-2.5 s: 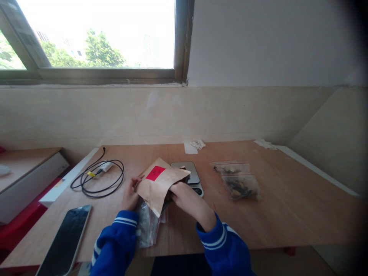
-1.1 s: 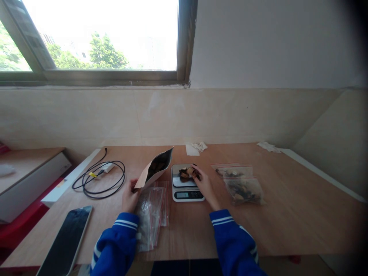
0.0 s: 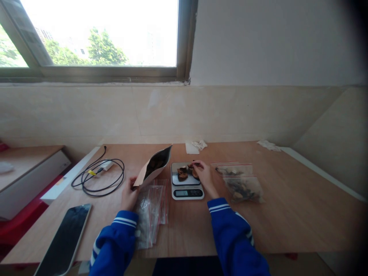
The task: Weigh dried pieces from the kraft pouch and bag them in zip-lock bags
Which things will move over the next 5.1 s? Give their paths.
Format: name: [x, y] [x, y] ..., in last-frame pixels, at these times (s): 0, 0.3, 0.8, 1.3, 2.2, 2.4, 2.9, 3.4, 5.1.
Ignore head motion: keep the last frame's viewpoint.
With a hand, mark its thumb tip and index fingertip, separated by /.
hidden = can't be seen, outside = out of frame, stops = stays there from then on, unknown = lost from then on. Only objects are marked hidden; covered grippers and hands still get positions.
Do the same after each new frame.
kraft paper pouch with red label: [154, 167] [154, 167] [154, 168] [153, 168] [154, 168] [154, 168] [154, 168] [154, 168] [162, 186]
right hand: [194, 164]/[193, 164] [200, 167]/[197, 165] [202, 167]/[198, 164] [197, 168]/[195, 166] [196, 167]/[194, 171] [188, 172]/[190, 179] [179, 180]/[180, 183] [187, 169]/[184, 170] unknown

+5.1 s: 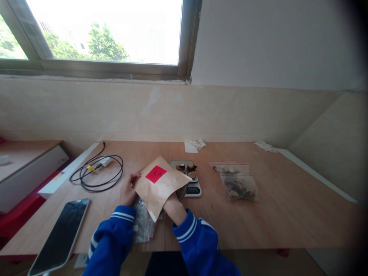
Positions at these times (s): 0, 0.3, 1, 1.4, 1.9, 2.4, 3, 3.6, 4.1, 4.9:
kraft paper pouch with red label: [160, 183] [158, 182] [157, 181] [155, 174] [155, 174] [155, 174] [154, 175] [156, 179] [156, 180] [155, 175]

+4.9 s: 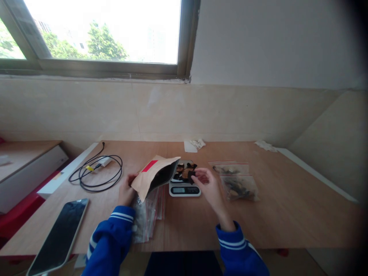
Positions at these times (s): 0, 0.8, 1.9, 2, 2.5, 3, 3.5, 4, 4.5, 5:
kraft paper pouch with red label: [155, 175] [154, 175] [135, 152] [136, 153] [141, 148] stops
clear zip-lock bag: [143, 219] [143, 219] [143, 219] [143, 219] [143, 219] [143, 219] [145, 204] [168, 194] [177, 198] [166, 183]
left hand: [141, 183]/[139, 177] [140, 184]/[138, 177] [135, 175]/[130, 175] [135, 175]/[130, 172] [142, 167]/[128, 161] [128, 173]/[124, 169] [146, 207]/[144, 201] [177, 209]/[177, 187] [160, 191]/[164, 183] [153, 174]/[156, 170]
right hand: [194, 177]/[196, 172] [208, 177]/[205, 176] [206, 178]/[203, 179] [206, 179]/[203, 179] [207, 179]/[204, 179] [207, 179]/[204, 179] [205, 182]/[202, 182] [178, 203]/[172, 210] [195, 193]/[191, 200] [198, 171]/[196, 164]

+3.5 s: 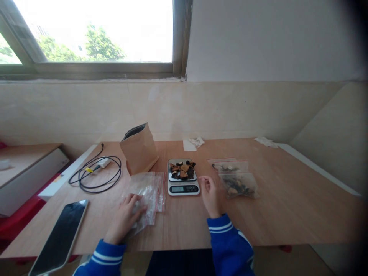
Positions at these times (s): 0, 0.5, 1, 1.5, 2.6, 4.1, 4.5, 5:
bunch of dried brown pieces: [183, 169] [183, 169] [183, 169] [183, 169] [181, 168] [182, 161] [170, 159] [167, 167]
clear zip-lock bag: [142, 204] [162, 194] [171, 197] [160, 182] [159, 182] [157, 183] [158, 185] [156, 187]
left hand: [145, 206]/[143, 201] [174, 208]/[174, 186] [156, 191]/[161, 183] [150, 173]/[154, 170] [151, 177]/[155, 170] stops
right hand: [203, 180]/[200, 180] [174, 203]/[169, 209] [192, 192]/[189, 199] [196, 170]/[194, 162] [187, 159]/[187, 153] [179, 161]/[182, 162] [164, 160]/[169, 166] [160, 164]/[163, 170]

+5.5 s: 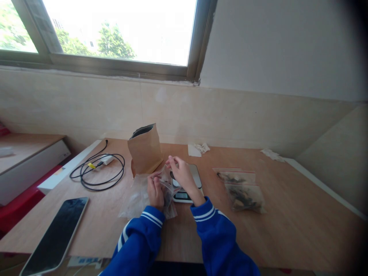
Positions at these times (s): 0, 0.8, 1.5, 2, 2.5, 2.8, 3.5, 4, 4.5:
bunch of dried brown pieces: [171, 172] [167, 176] [162, 184] [161, 190] [185, 198] [191, 202] [194, 202] stops
clear zip-lock bag: [166, 191] [166, 191] [165, 188] [161, 189] [183, 195] [190, 198] [193, 199] stops
left hand: [155, 179]/[159, 174] [155, 179]/[159, 174] [147, 185]/[150, 177] [148, 185]/[148, 175] [166, 182]/[165, 181] [173, 186]/[173, 186] [174, 187]/[174, 187] [175, 188]/[174, 188] [177, 189]/[175, 187]
right hand: [170, 157]/[167, 165] [178, 155]/[167, 166] [168, 189]/[176, 173] [171, 190]/[170, 176] [201, 186]/[197, 181] [209, 188]/[206, 190] [216, 194]/[212, 190] [217, 194]/[214, 192] [212, 193]/[211, 191]

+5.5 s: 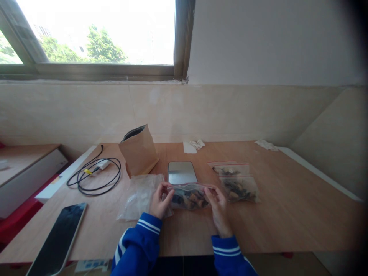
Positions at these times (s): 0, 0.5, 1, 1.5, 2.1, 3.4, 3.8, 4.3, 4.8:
bunch of dried brown pieces: [190, 199] [189, 200] [189, 201] [190, 201] [187, 203] [183, 205] stops
clear zip-lock bag: [189, 197] [188, 198] [188, 199] [188, 199] [187, 200] [183, 202] stops
left hand: [173, 191]/[172, 189] [175, 191]/[174, 187] [175, 190]/[175, 190] [176, 191]/[174, 193] [179, 192]/[178, 191] [180, 196]/[179, 196] [182, 200]/[180, 195] stops
right hand: [206, 190]/[205, 187] [201, 190]/[198, 187] [202, 190]/[200, 189] [202, 190]/[200, 188] [196, 194]/[195, 190] [192, 198]/[190, 199] [190, 199]/[187, 195] [186, 198]/[185, 198] [185, 198]/[184, 197]

